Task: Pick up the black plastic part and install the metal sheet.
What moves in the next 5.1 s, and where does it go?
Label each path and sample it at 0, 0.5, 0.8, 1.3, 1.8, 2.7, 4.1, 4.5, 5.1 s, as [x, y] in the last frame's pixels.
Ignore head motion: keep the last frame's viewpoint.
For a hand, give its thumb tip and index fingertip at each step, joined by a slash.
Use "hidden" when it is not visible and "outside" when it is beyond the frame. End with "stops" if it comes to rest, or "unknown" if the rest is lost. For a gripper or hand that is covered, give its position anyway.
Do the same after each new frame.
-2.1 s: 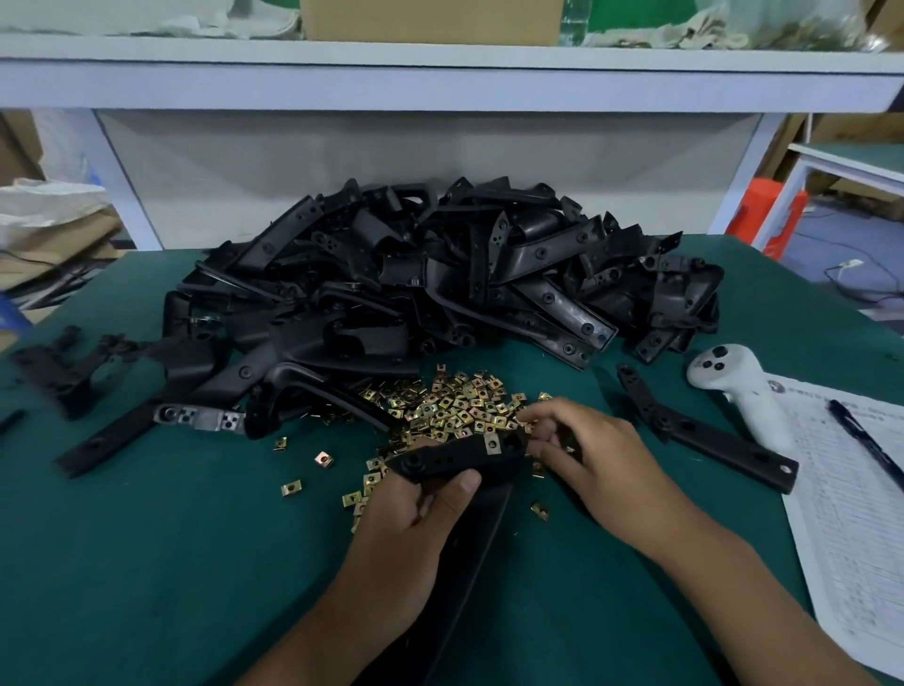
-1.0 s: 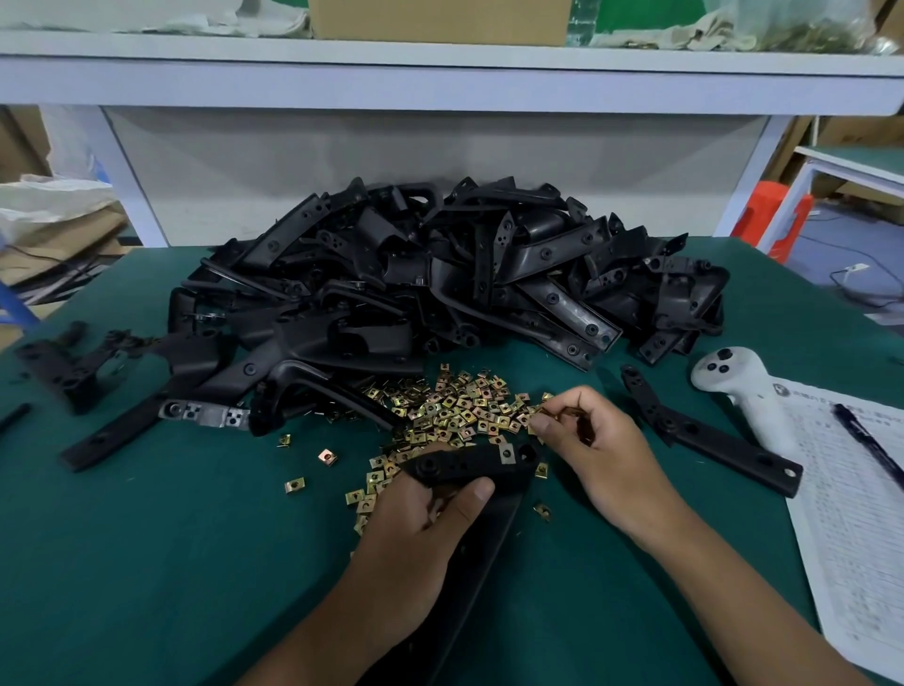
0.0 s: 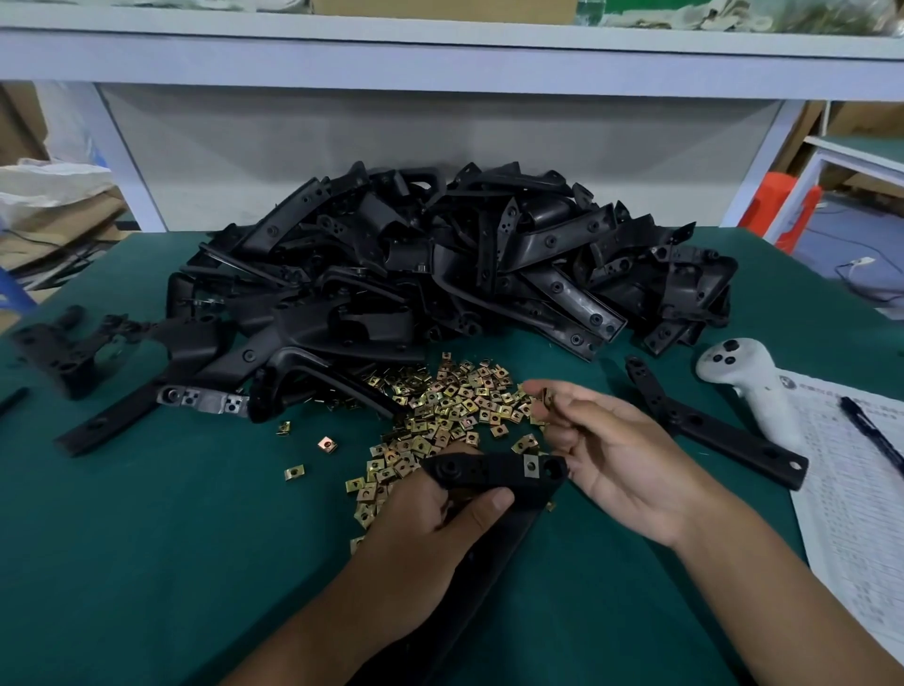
black plastic bracket: [489, 545] [494, 555] [504, 565] [503, 568] [501, 567] [492, 553] outside hidden hidden
brass metal clip: [547, 397] [526, 419] [534, 428] [513, 464] [509, 463] [499, 471] outside hidden hidden
left hand: [509, 488]/[520, 470] [517, 498]/[524, 485] [521, 509]/[536, 495] [516, 503]/[535, 493] [515, 505]/[525, 490] [507, 486]/[505, 458] outside outside [326, 421]/[310, 386]
right hand: [554, 402]/[518, 390] [529, 425]/[504, 409] [530, 425]/[537, 431] [517, 458]/[506, 453] [514, 458]/[506, 456] [524, 429]/[491, 442] outside unknown

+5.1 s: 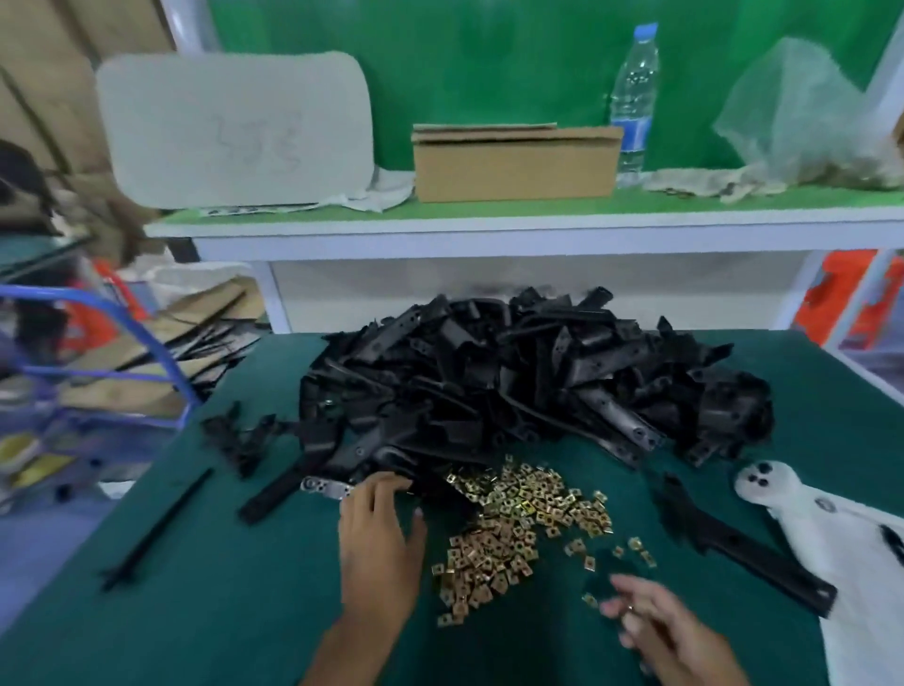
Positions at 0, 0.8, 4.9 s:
black plastic bracket: [417, 478] [426, 477] [464, 545]
left hand: [418, 515]/[408, 487] [421, 479]/[423, 482] [477, 571]/[476, 510]
right hand: [631, 597]/[613, 575] [608, 562]/[600, 540] [543, 516]/[542, 498]

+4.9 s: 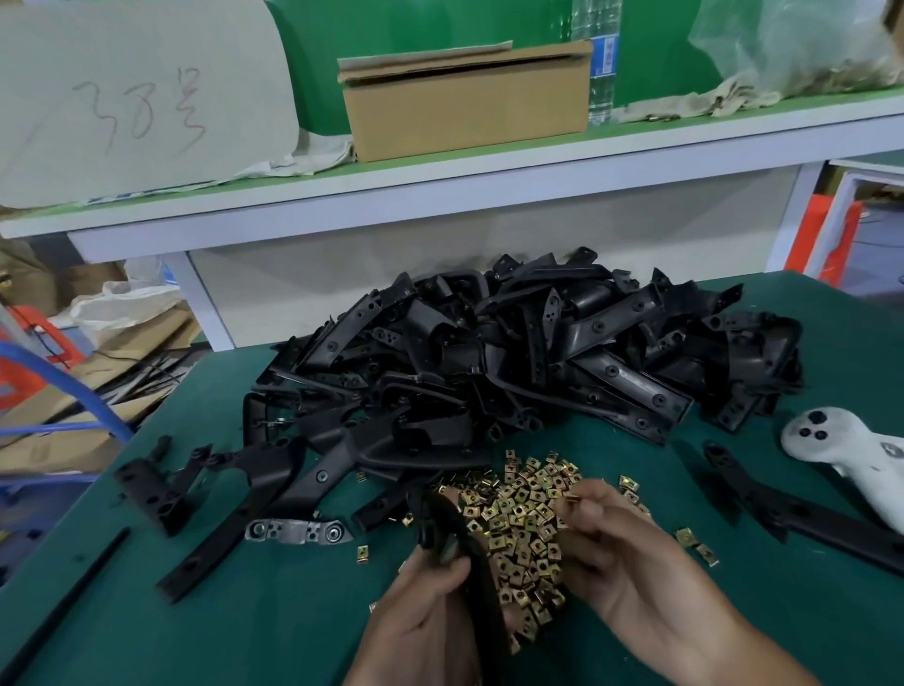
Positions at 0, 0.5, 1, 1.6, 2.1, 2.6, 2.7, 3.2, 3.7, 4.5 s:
black plastic bracket: [473, 587] [480, 609] [473, 621] [471, 622] [468, 614] [465, 603] [464, 604] [465, 600] [462, 598] [502, 646]
brass metal clip: [571, 504] [563, 507] [537, 542] [534, 542] [531, 543] [522, 540] [520, 540] [505, 546] [513, 543] [573, 605]
left hand: [498, 630]/[481, 529] [498, 558]/[507, 551] [522, 591]/[499, 550] [518, 585]/[503, 551] [520, 595]/[499, 546] [526, 597]/[494, 543] [517, 589]/[490, 539] [516, 570]/[483, 530] [495, 565]/[484, 537] [548, 589]/[542, 571]
right hand: [578, 527]/[567, 500] [572, 532]/[555, 495] [539, 558]/[530, 530] [542, 551]/[529, 525] [545, 557]/[533, 533] [545, 547]/[522, 528] [547, 554]/[521, 529] [523, 573]/[505, 526] [583, 572]/[552, 491] [569, 517]/[558, 494]

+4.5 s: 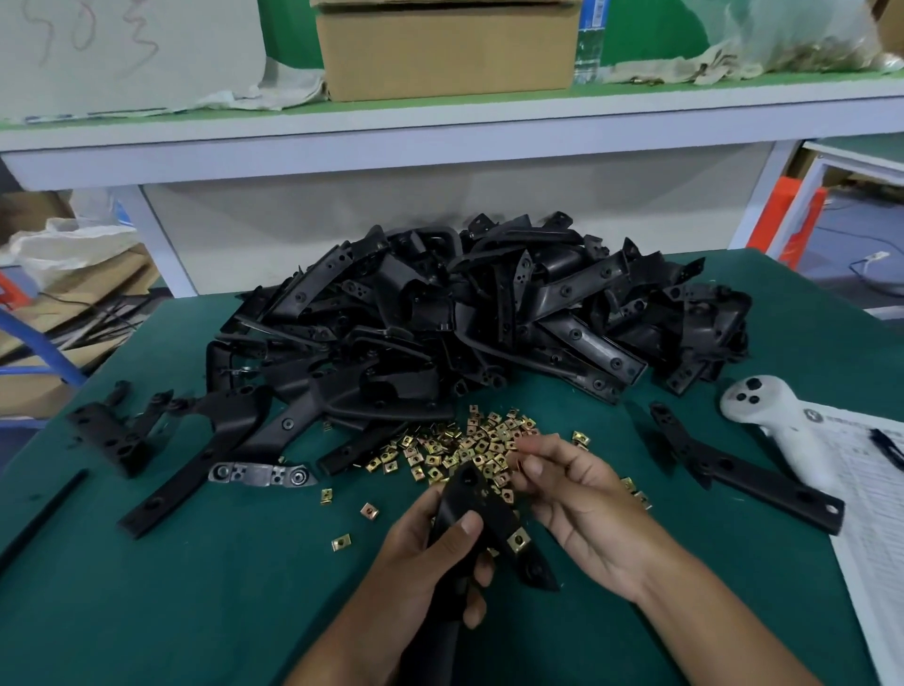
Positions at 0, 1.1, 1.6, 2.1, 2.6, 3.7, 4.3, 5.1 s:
black plastic bracket: [452, 573] [450, 602] [447, 589] [444, 581] [450, 584] outside hidden hidden
brass metal clip: [518, 539] [527, 553] [515, 535] [507, 521] hidden [835, 668] outside hidden
brass metal clip: [514, 460] [503, 493] [490, 480] [479, 477] [474, 487] outside hidden hidden
left hand: [497, 525]/[494, 511] [484, 514]/[496, 506] [472, 506]/[480, 499] [462, 498]/[471, 493] [463, 496]/[472, 491] outside/[839, 642] outside [407, 445]/[416, 460]
right hand: [522, 464]/[513, 443] [505, 492]/[507, 492] [506, 467]/[485, 474] [500, 476]/[480, 476] [485, 509]/[479, 489] outside unknown

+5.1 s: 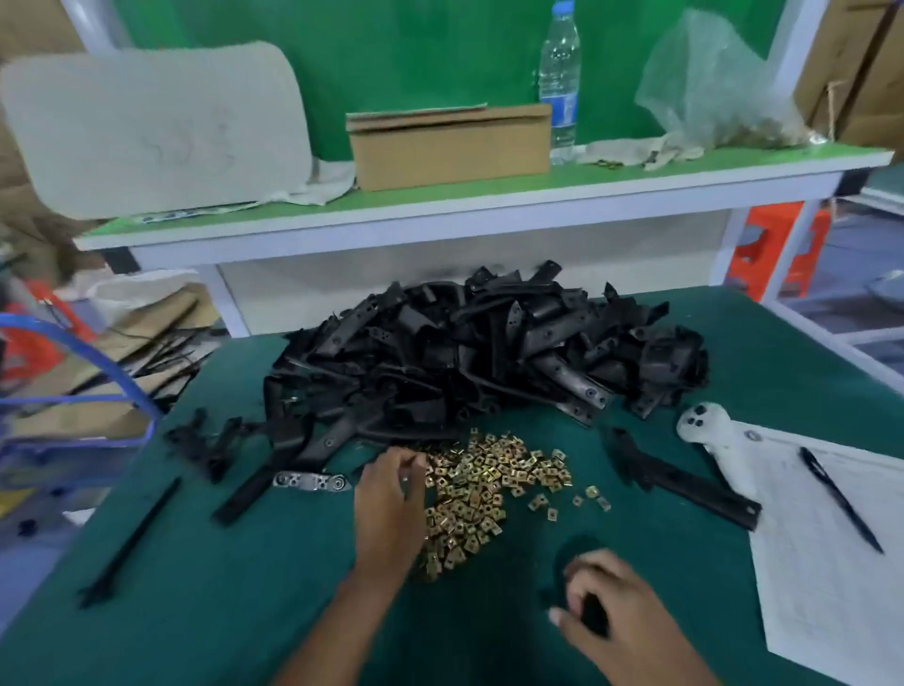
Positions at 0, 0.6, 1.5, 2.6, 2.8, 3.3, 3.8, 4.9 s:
black plastic bracket: [398, 420] [401, 417] [450, 545] [405, 610] [433, 602] [449, 628] stops
brass metal clip: hidden hidden hidden [515, 512] [516, 514] [513, 518] [495, 549] [493, 544]
left hand: [418, 458]/[425, 469] [420, 451]/[421, 425] [448, 599]/[458, 539] [420, 557]/[407, 542] [455, 547]/[441, 531] [462, 554]/[445, 520] [474, 573]/[447, 534] [470, 570]/[442, 534]
right hand: [545, 616]/[569, 613] [467, 552]/[467, 533] [512, 532]/[505, 520] [517, 518]/[516, 521] [521, 514]/[508, 496] [512, 522]/[516, 505] [502, 541]/[495, 541] [492, 539]/[488, 551]

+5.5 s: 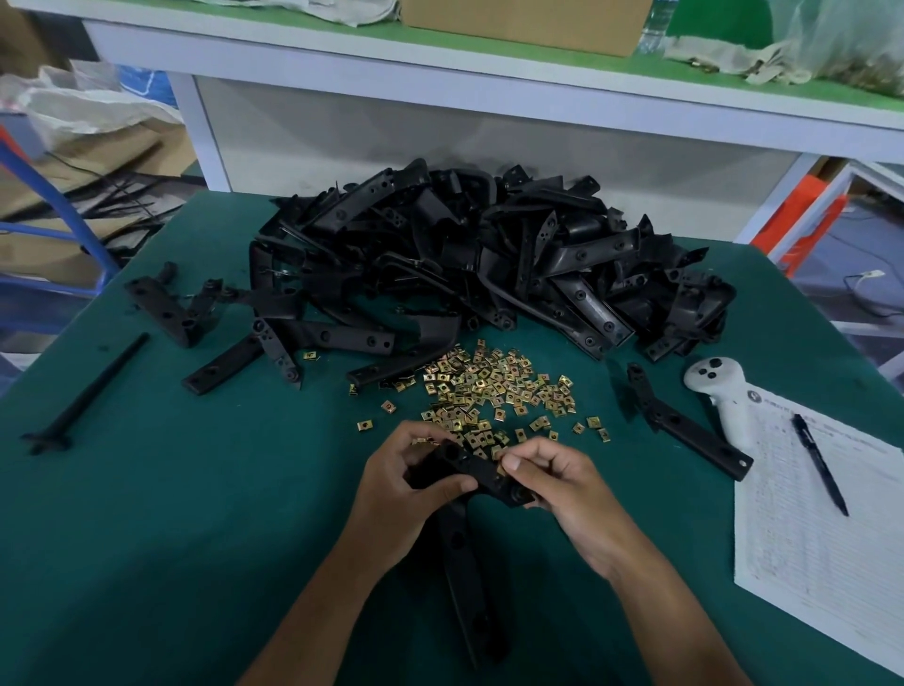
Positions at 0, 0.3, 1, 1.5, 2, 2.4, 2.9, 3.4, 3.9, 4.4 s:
black plastic bracket: [453, 532] [454, 531] [451, 534] [457, 531] [456, 525] [455, 522] [452, 514] [463, 499] [469, 498] [463, 507]
brass metal clip: [501, 465] [500, 469] [497, 483] [499, 484] [499, 483] [501, 482] [500, 484] [511, 487] stops
brass metal clip: hidden hidden hidden hidden [525, 428] [538, 428] [539, 426] [548, 421] [500, 433] [490, 433]
left hand: [481, 475]/[449, 437] [477, 474]/[447, 439] [480, 481]/[448, 447] [483, 480]/[452, 450] [484, 482]/[453, 447] [486, 480]/[454, 449] [488, 485]/[454, 454] [479, 484]/[463, 454] [469, 477]/[466, 454] [477, 477]/[472, 448]
right hand: [504, 457]/[498, 467] [505, 460]/[497, 468] [507, 471]/[494, 487] [504, 450]/[499, 437] [540, 429]/[531, 435] [545, 436]/[543, 420] [534, 439]/[533, 424] [558, 418]/[534, 435] [506, 436]/[495, 441] [497, 432]/[495, 430]

